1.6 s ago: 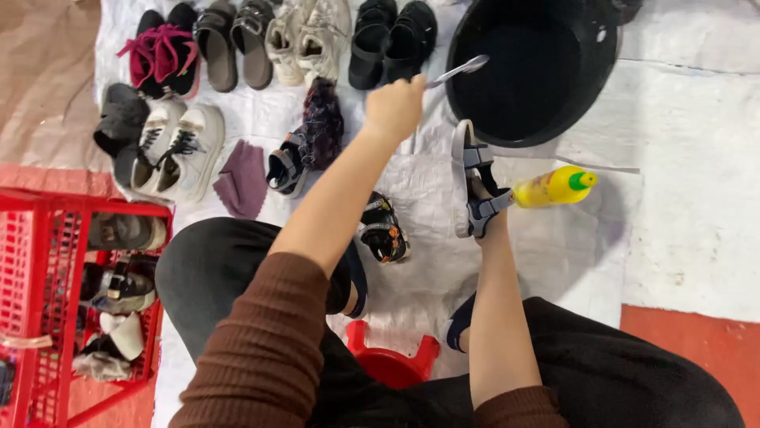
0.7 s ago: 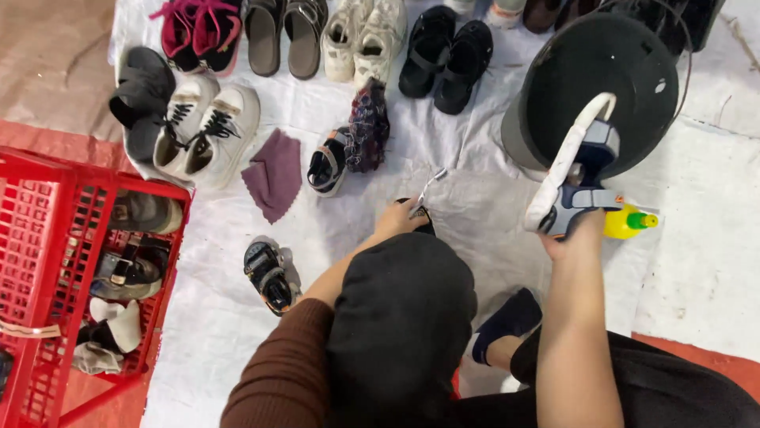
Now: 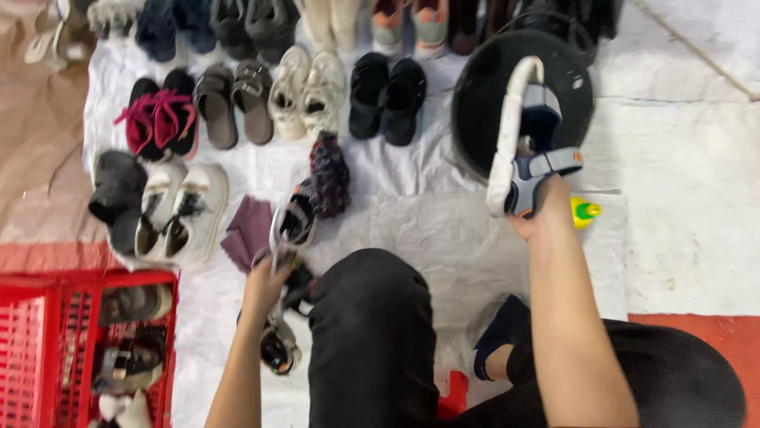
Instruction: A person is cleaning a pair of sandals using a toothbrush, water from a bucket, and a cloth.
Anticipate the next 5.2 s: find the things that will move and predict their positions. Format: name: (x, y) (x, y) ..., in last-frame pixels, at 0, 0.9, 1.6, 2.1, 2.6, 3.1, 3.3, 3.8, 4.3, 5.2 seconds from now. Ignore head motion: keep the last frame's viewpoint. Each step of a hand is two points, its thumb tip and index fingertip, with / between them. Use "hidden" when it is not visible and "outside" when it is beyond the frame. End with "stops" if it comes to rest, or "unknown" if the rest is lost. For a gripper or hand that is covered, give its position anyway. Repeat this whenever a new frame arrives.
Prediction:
white and purple toothbrush: (275, 235) (375, 11) (482, 97) (476, 98) (440, 48) (507, 127) (495, 124) (510, 116) (509, 123) (250, 347)
navy, gray and orange sport sandal with white sole: (528, 140) (564, 94) (549, 104) (543, 87) (559, 86) (528, 101) (567, 86) (554, 86) (565, 83) (527, 110)
left hand: (292, 263)/(284, 251) (384, 61)/(369, 70) (464, 117)/(437, 116) (466, 122)/(438, 125) (441, 107)/(479, 97) (485, 133)/(459, 144) (480, 132)/(449, 148) (493, 132)/(462, 143) (492, 134)/(462, 154) (345, 380)/(451, 333)
right hand: (536, 146)/(521, 152) (530, 114)/(537, 114) (539, 117)/(569, 85) (529, 127)/(583, 68) (537, 134)/(582, 92) (520, 151)/(564, 87) (547, 145)/(605, 78) (534, 153)/(587, 78) (548, 152)/(607, 82) (593, 112)/(574, 90)

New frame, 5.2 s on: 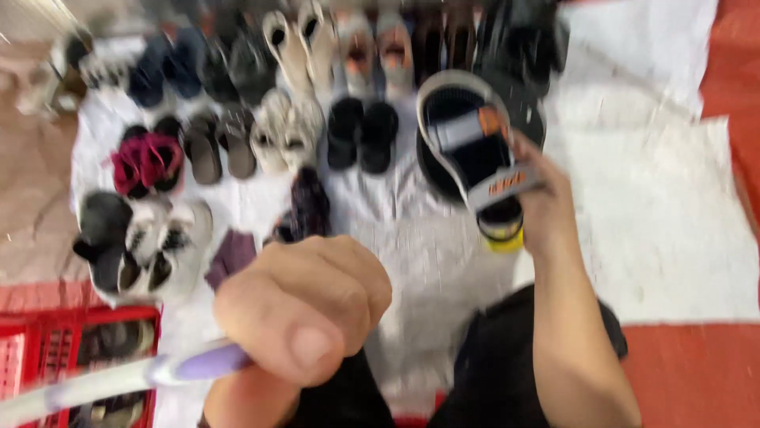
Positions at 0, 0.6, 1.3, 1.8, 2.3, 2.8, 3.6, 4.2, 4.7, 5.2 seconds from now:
white and purple toothbrush: (160, 372) (417, 137) (425, 164) (419, 185) (416, 181) (349, 131) (370, 147) (371, 146) (430, 185) (425, 151)
navy, gray and orange sport sandal with white sole: (475, 152) (488, 170) (492, 176) (478, 190) (474, 189) (474, 161) (480, 172) (485, 171) (476, 162) (473, 154)
left hand: (234, 394)/(324, 356) (406, 151)/(382, 161) (412, 169)/(386, 182) (410, 185)/(387, 184) (409, 183)/(382, 184) (345, 141)/(327, 147) (369, 148)/(346, 155) (367, 151)/(344, 155) (425, 196)/(414, 193) (424, 168)/(402, 171)
right hand: (530, 152)/(513, 134) (513, 183)/(521, 139) (514, 190)/(520, 145) (515, 200)/(504, 158) (507, 203)/(495, 160) (496, 184)/(500, 149) (504, 191)/(504, 157) (505, 189)/(509, 155) (482, 201)/(508, 153) (488, 208)/(513, 138)

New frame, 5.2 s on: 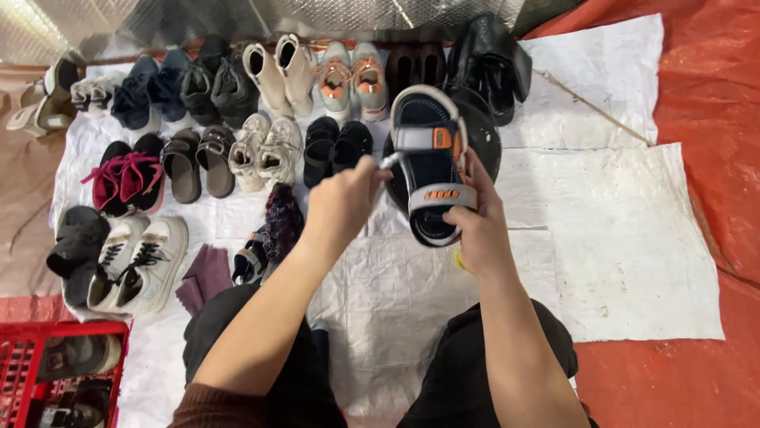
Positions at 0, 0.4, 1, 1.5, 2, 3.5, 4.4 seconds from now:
white and purple toothbrush: (387, 163) (408, 182) (388, 161) (413, 183) (380, 178) (421, 192) (398, 183)
navy, gray and orange sport sandal with white sole: (431, 165) (462, 149) (441, 158) (442, 164) (446, 168) (446, 164) (579, 150)
left hand: (386, 178)/(367, 181) (387, 198)/(368, 204) (388, 178)/(369, 183) (406, 199)/(393, 203) (362, 182)/(347, 182) (415, 205)/(396, 208) (375, 198)/(381, 193)
right hand: (445, 216)/(467, 151) (465, 204)/(498, 142) (457, 210)/(475, 149) (461, 205)/(474, 146) (474, 209)/(477, 144) (473, 187)/(475, 143) (570, 169)/(590, 161)

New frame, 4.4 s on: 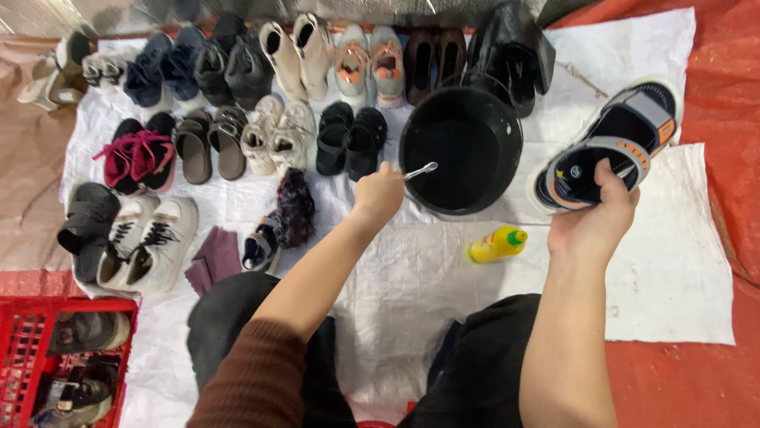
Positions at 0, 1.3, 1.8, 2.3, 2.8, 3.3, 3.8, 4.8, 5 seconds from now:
white and purple toothbrush: (412, 174) (416, 164) (463, 182) (442, 164) (439, 165) (439, 195) (441, 182) (406, 154) (387, 140)
navy, gray and orange sport sandal with white sole: (609, 147) (621, 129) (594, 123) (535, 122) (528, 125) (524, 136) (510, 154) (498, 182) (507, 192)
left hand: (388, 188)/(394, 183) (404, 171)/(394, 163) (442, 189)/(420, 223) (435, 166)/(417, 204) (427, 170)/(410, 203) (424, 197)/(405, 219) (430, 186)/(412, 207) (391, 170)/(373, 186) (374, 156)/(363, 186)
right hand: (599, 167)/(619, 159) (569, 150)/(588, 129) (541, 162)/(554, 142) (484, 168)/(512, 138) (482, 168)/(518, 134) (517, 156)/(509, 164) (500, 156)/(499, 180) (493, 197)/(471, 197) (493, 203)/(462, 195)

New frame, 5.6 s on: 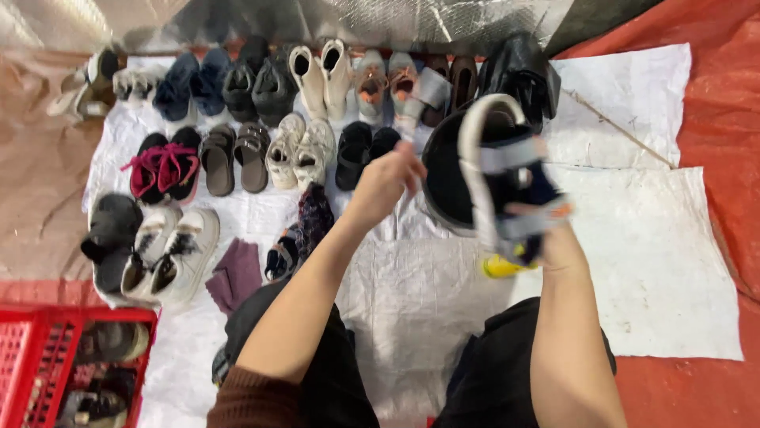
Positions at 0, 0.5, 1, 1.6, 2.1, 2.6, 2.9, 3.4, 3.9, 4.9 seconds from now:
white and purple toothbrush: (411, 119) (379, 124) (477, 194) (416, 127) (343, 126) (382, 121) (374, 117) (367, 117) stops
navy, gray and orange sport sandal with white sole: (508, 178) (445, 193) (496, 160) (477, 174) (510, 153) (536, 148) (523, 158) (500, 169) (497, 171) (493, 174)
left hand: (405, 147)/(426, 171) (403, 139)/(410, 145) (462, 204)/(448, 201) (408, 155)/(396, 163) (340, 138)/(356, 161) (379, 140)/(386, 141) (369, 133)/(380, 146) (360, 133)/(371, 150) stops
right hand: (513, 223)/(509, 192) (477, 225)/(465, 185) (501, 196)/(520, 164) (478, 210)/(496, 158) (561, 173)/(522, 156) (583, 177)/(549, 152) (531, 184)/(529, 153) (483, 213)/(499, 179) (477, 221)/(495, 181) (481, 219)/(495, 185)

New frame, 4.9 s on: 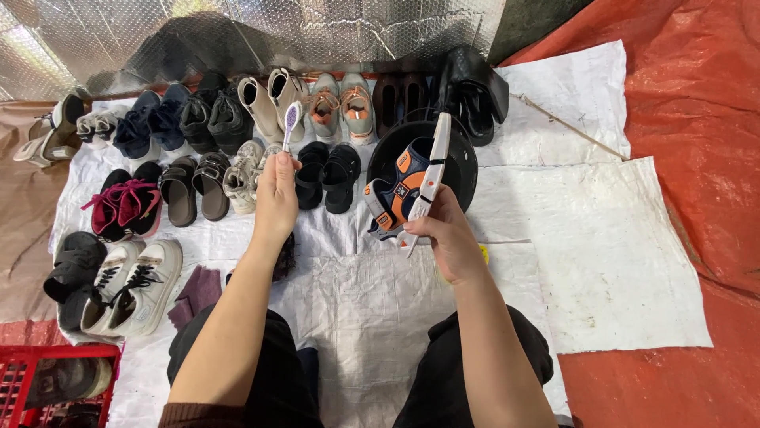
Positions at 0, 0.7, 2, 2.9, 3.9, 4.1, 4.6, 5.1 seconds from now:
white and purple toothbrush: (287, 139) (283, 139) (280, 138) (333, 168) (318, 162) (298, 156) (326, 143) (373, 187)
navy, gray and orange sport sandal with white sole: (412, 182) (411, 183) (411, 183) (382, 194) (383, 201) (363, 197) (382, 178) (435, 169)
left hand: (280, 153)/(298, 167) (277, 153)/(295, 167) (274, 155)/(292, 167) (326, 175)/(328, 214) (343, 172)/(344, 183) (329, 166)/(333, 176) (330, 166)/(352, 186) (360, 200)/(342, 209)
right hand: (403, 227)/(418, 192) (403, 227)/(417, 191) (401, 227)/(417, 190) (393, 247)/(398, 181) (420, 205)/(397, 181) (411, 233)/(383, 170) (419, 207)/(403, 182) (467, 177)/(423, 159)

